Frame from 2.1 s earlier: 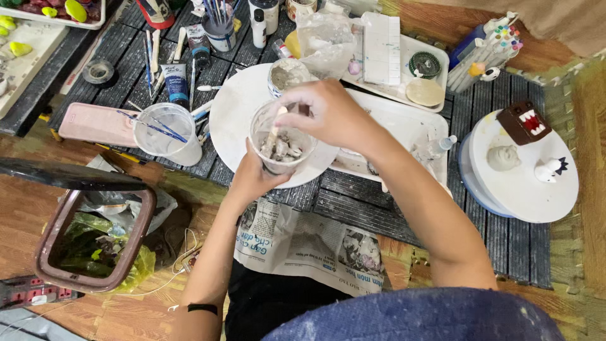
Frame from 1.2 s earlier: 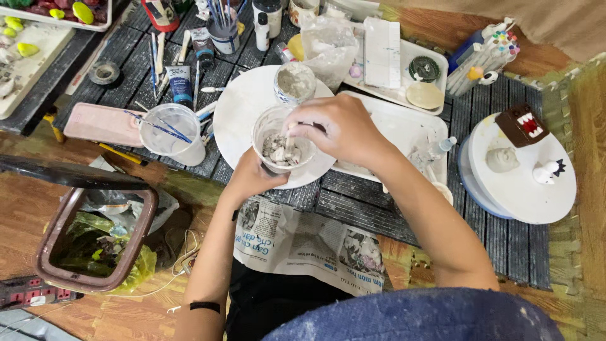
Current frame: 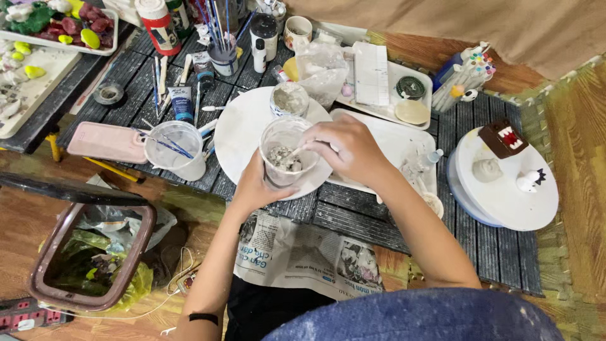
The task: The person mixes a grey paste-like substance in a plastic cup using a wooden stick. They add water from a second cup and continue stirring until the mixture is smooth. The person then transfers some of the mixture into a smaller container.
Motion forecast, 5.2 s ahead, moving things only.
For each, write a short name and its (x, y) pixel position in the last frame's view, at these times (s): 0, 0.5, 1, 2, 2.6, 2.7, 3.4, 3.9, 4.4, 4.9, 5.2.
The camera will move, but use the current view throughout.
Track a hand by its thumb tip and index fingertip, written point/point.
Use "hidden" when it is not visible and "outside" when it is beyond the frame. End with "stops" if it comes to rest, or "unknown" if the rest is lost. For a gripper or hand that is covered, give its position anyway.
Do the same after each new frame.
clear plastic water cup: (176, 150) (176, 150) (176, 150) (176, 150) (176, 150) (176, 150) (176, 150) (178, 136) (233, 128) (250, 112) (257, 107)
thin blue paintbrushes: (170, 145) (170, 145) (170, 145) (170, 145) (170, 145) (170, 145) (170, 145) (170, 145) (228, 111) (245, 100) (262, 104)
left hand: (296, 188)/(272, 140) (299, 184)/(278, 145) (300, 183)/(279, 146) (293, 183)/(278, 139) (295, 180)/(275, 139) (298, 181)/(277, 140) (289, 188)/(268, 151) (209, 144)/(159, 116) (245, 163)/(233, 98) (257, 151)/(246, 80) (264, 145)/(257, 75)
right hand: (308, 149)/(307, 146) (301, 150)/(304, 146) (292, 163)/(290, 156) (287, 148)/(288, 150) (296, 132)/(295, 133) (292, 130)/(293, 132) (293, 137)/(287, 124) (250, 129)/(248, 106) (220, 96)/(226, 79) (256, 94)/(258, 88) (275, 99)/(273, 92)

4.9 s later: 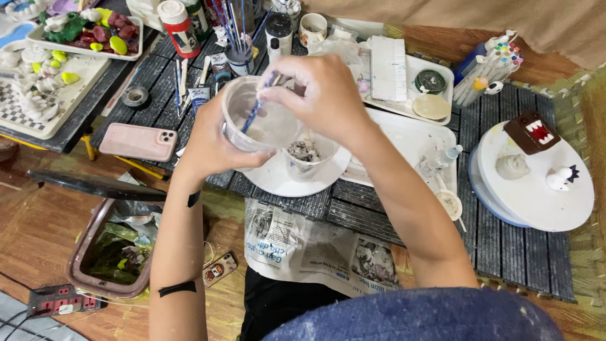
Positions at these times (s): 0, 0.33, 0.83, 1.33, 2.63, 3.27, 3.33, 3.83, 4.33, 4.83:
wooden stirring stick: hidden hidden (311, 134) (311, 134) (311, 134) (311, 134) (311, 134) (319, 132) (314, 141) (312, 149)
clear plastic water cup: (260, 116) (268, 110) (265, 110) (270, 112) (295, 112) (224, 124) (208, 132) (195, 144) (205, 143) (205, 143)
thin blue paintbrushes: (259, 104) (278, 107) (312, 96) (331, 94) (352, 94) (268, 122) (260, 125) (195, 147) stops
left hand: (269, 154)/(256, 85) (275, 148)/(266, 79) (263, 151)/(274, 83) (261, 154)/(279, 80) (269, 145)/(312, 87) (244, 149)/(218, 103) (230, 147)/(199, 110) (223, 151)/(171, 139) (308, 191)/(278, 162) (326, 172)/(296, 142)
right hand: (265, 98)/(268, 92) (284, 102)/(282, 95) (333, 82)/(334, 76) (355, 82)/(357, 76) (361, 96)/(365, 89) (308, 131)/(309, 102) (308, 143)/(310, 121) (326, 133)/(331, 121) (323, 145)/(321, 139) (318, 147)/(315, 142)

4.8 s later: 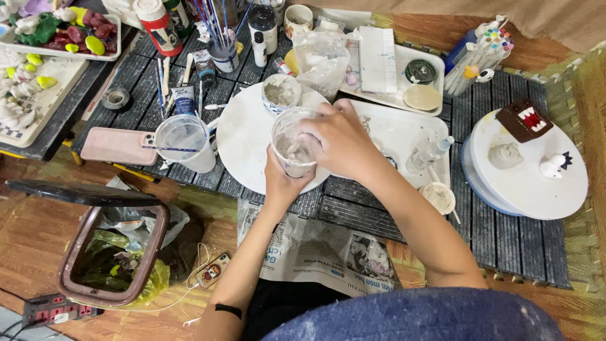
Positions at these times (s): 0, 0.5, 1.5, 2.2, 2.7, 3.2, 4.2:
clear plastic cup of grey paste: (296, 143) (296, 148) (293, 147) (291, 148) (288, 150) (289, 150) (274, 145)
wooden stirring stick: (297, 145) (301, 154) (296, 143) (293, 150) (291, 150) (289, 142) (279, 140)
left hand: (315, 167)/(282, 137) (315, 173)/(288, 140) (314, 172)/(289, 144) (310, 175)/(288, 143) (308, 178)/(288, 149) (306, 177)/(288, 151) (307, 166)/(246, 147)
right hand: (304, 142)/(301, 137) (312, 145)/(305, 139) (298, 136)/(291, 128) (290, 145)/(293, 144) (295, 145)/(293, 136) (296, 140)/(293, 134) (283, 146)/(286, 141)

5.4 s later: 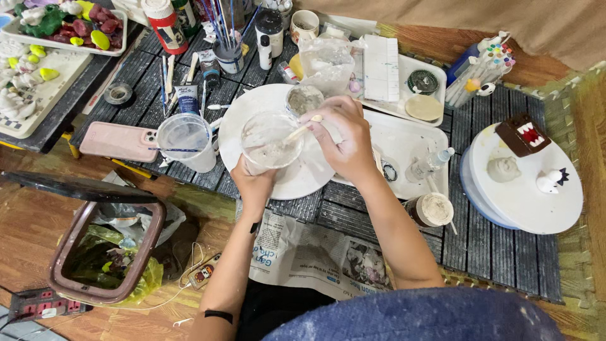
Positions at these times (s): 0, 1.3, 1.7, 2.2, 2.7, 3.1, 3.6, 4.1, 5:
clear plastic cup of grey paste: (271, 144) (278, 142) (278, 143) (284, 141) (278, 144) (276, 144) (280, 149) (280, 156) (285, 150)
wooden stirring stick: (299, 131) (307, 129) (306, 131) (310, 127) (307, 131) (304, 132) (280, 152) (279, 165) (293, 137)
left hand: (279, 160)/(266, 145) (279, 178)/(288, 146) (281, 174)/(286, 144) (298, 191)/(260, 152) (291, 174)/(267, 153) (286, 174)/(271, 158) (296, 177)/(261, 150) (293, 175)/(260, 148) (295, 190)/(286, 142)
right hand: (310, 124)/(306, 119) (316, 118)/(311, 115) (316, 120)/(311, 117) (320, 119)/(317, 115) (313, 122)/(309, 121) (311, 122)/(308, 121) (283, 149)/(284, 138) (282, 165)/(278, 160) (305, 128)/(311, 122)

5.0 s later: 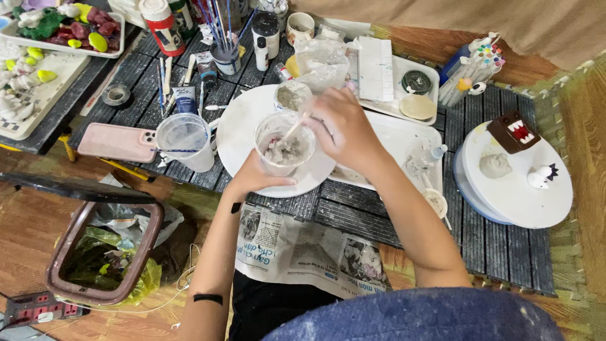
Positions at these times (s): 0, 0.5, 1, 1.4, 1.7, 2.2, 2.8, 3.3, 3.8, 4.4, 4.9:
clear plastic cup of grey paste: (284, 145) (289, 149) (289, 150) (292, 150) (295, 149) (293, 157) (294, 151) (302, 147) (299, 153) (305, 150) (300, 147)
wooden stirring stick: (294, 130) (298, 154) (291, 144) (293, 131) (300, 133) (284, 157) (294, 151) (303, 146) (311, 147) (311, 153) (314, 149)
left hand: (294, 184)/(285, 138) (306, 181)/(292, 142) (309, 183)/(294, 148) (308, 183)/(296, 153) (301, 171)/(296, 159) (299, 173)/(292, 158) (308, 171)/(296, 153) (310, 171)/(298, 150) (305, 176)/(294, 152) (307, 175)/(299, 153) (308, 177)/(294, 142)
right hand: (305, 122)/(311, 115) (304, 145)/(305, 142) (297, 142)/(296, 137) (302, 117)/(305, 110) (310, 122)/(311, 113) (290, 156)/(286, 146) (287, 169)/(280, 161) (311, 143)/(313, 137) (310, 138)/(312, 126) (312, 151)/(312, 145) (314, 145)/(315, 138)

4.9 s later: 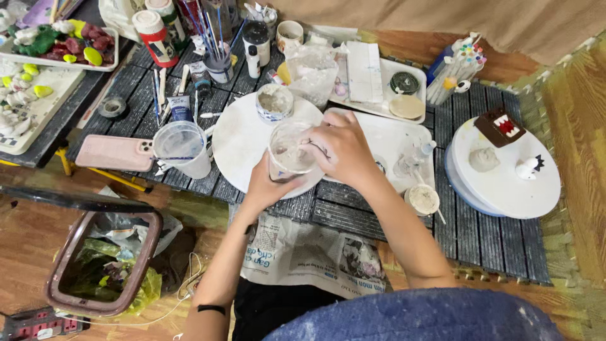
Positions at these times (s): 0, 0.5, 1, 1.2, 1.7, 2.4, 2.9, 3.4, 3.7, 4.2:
clear plastic cup of grey paste: (293, 151) (301, 153) (307, 148) (306, 148) (304, 151) (302, 151) (304, 148) (304, 150) (302, 157) (301, 157)
wooden stirring stick: (305, 152) (310, 137) (326, 129) (319, 124) (298, 145) (297, 161) (304, 134) (306, 143) (309, 144) (314, 147)
left hand: (302, 179)/(286, 146) (285, 193)/(303, 143) (318, 180)/(302, 139) (319, 178)/(300, 137) (318, 177)/(302, 140) (318, 180)/(307, 146) (315, 180)/(305, 143) (317, 182)/(305, 148) (316, 182)/(307, 154) (307, 191)/(302, 154)
right hand: (305, 147)/(305, 141) (313, 128)/(315, 119) (331, 111)/(335, 105) (333, 107)/(336, 105) (300, 137)/(304, 135) (298, 156)/(300, 154) (310, 128)/(315, 121) (304, 135)/(307, 130) (295, 167)/(294, 162) (323, 142)/(325, 140)

